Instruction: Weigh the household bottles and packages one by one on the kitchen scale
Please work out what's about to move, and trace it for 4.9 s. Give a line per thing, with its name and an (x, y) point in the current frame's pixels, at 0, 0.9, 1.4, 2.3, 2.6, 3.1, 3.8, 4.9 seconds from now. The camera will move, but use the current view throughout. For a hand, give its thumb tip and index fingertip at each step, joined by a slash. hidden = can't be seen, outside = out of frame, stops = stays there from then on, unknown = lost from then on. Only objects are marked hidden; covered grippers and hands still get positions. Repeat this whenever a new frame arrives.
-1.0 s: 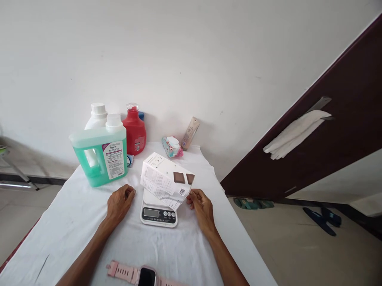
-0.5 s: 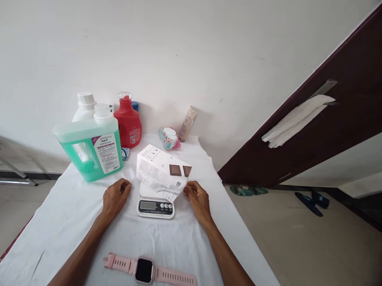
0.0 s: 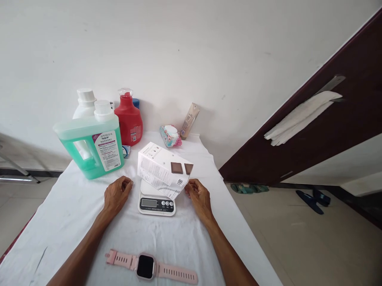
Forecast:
white cardboard box: (164, 171) (202, 154) (203, 137) stops
translucent jug of green liquid: (94, 145) (94, 145) (94, 145) (94, 145) (94, 145) (95, 153) (141, 146) (163, 153)
left hand: (130, 182)/(130, 186) (131, 181)/(130, 185) (132, 180)/(131, 185) (129, 182)/(130, 186) (117, 176)/(119, 175) (80, 150)/(76, 163) (123, 147)/(114, 163) (117, 164)/(126, 171)
right hand: (185, 182)/(185, 186) (199, 156)/(215, 156) (195, 138)/(209, 139) (181, 150)/(195, 143) (115, 153)/(127, 131) unknown

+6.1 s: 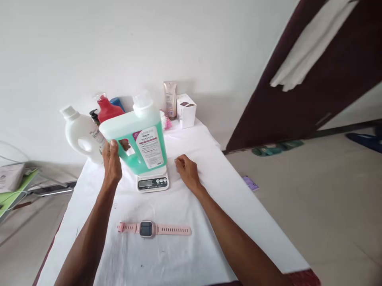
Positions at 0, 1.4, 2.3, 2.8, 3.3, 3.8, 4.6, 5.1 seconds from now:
white detergent jug: (84, 137) (84, 137) (84, 137) (76, 146) (74, 159) (134, 136) stops

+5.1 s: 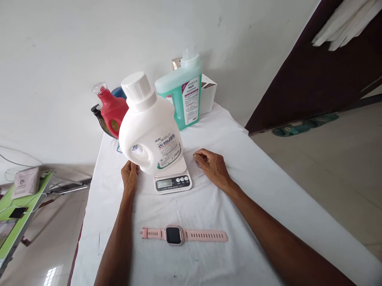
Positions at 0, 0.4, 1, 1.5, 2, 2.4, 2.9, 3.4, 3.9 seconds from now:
white detergent jug: (150, 131) (150, 131) (157, 127) (202, 98) (202, 101) stops
small blue and white soap box: (127, 147) (127, 147) (127, 147) (127, 147) (127, 147) (127, 147) (129, 145) (163, 163) (164, 163)
left hand: (137, 159)/(136, 171) (135, 160)/(135, 170) (150, 125)/(139, 144) (198, 84)/(181, 110) unknown
right hand: (195, 156)/(194, 160) (195, 155)/(194, 160) (203, 146)/(202, 158) (240, 138)/(222, 145) (229, 138)/(213, 148) (217, 140)/(207, 152) (213, 140)/(207, 153) stops

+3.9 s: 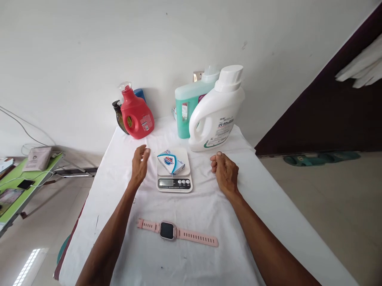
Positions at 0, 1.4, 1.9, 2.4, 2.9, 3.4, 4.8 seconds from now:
small blue and white soap box: (171, 162) (173, 164) (167, 131) (174, 126) (173, 124) stops
red detergent jug: (137, 114) (137, 114) (137, 114) (137, 114) (137, 115) (135, 121) (168, 138)
left hand: (150, 151)/(149, 148) (179, 176)/(171, 151) (173, 138)/(164, 128) (180, 134)/(172, 123) (133, 118)/(122, 118) (134, 120)/(131, 131) (164, 139)/(148, 154)
right hand: (219, 150)/(211, 162) (215, 153)/(211, 163) (212, 155)/(212, 164) (210, 155)/(212, 164) (211, 155)/(212, 165) (210, 153)/(212, 165) (214, 153)/(214, 163)

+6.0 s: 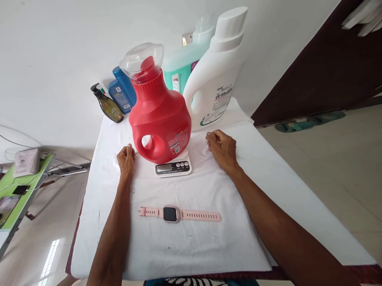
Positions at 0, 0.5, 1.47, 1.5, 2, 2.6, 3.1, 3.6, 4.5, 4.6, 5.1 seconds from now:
red detergent jug: (159, 118) (159, 118) (134, 101) (135, 101) (142, 89) (144, 88) (142, 84) stops
dark olive pump bottle: (109, 106) (109, 106) (109, 106) (109, 106) (109, 106) (109, 106) (108, 108) (112, 131) (164, 129) stops
left hand: (131, 143)/(132, 156) (129, 136)/(135, 135) (132, 94)/(132, 107) (133, 94)/(133, 107) (140, 83)/(139, 99) (138, 86)/(134, 95) (118, 109)/(105, 108) (120, 129)/(105, 128) (178, 138)/(160, 126) (177, 138)/(160, 125) (126, 144)/(133, 149)

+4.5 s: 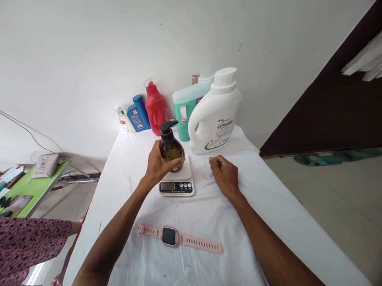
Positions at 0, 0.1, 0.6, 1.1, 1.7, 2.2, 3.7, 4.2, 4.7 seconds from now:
dark olive pump bottle: (171, 149) (171, 149) (173, 150) (173, 150) (171, 149) (168, 128) (161, 127) stops
blue plastic bottle: (138, 114) (138, 114) (138, 114) (138, 114) (138, 114) (138, 114) (142, 123) (128, 153) (173, 150)
left hand: (183, 158)/(168, 146) (181, 159)/(167, 145) (136, 159)/(141, 163) (138, 159)/(143, 163) (180, 163)/(169, 153) (174, 135)/(165, 131) (142, 123)/(136, 121) (123, 152)/(115, 153) (170, 153)/(158, 150)

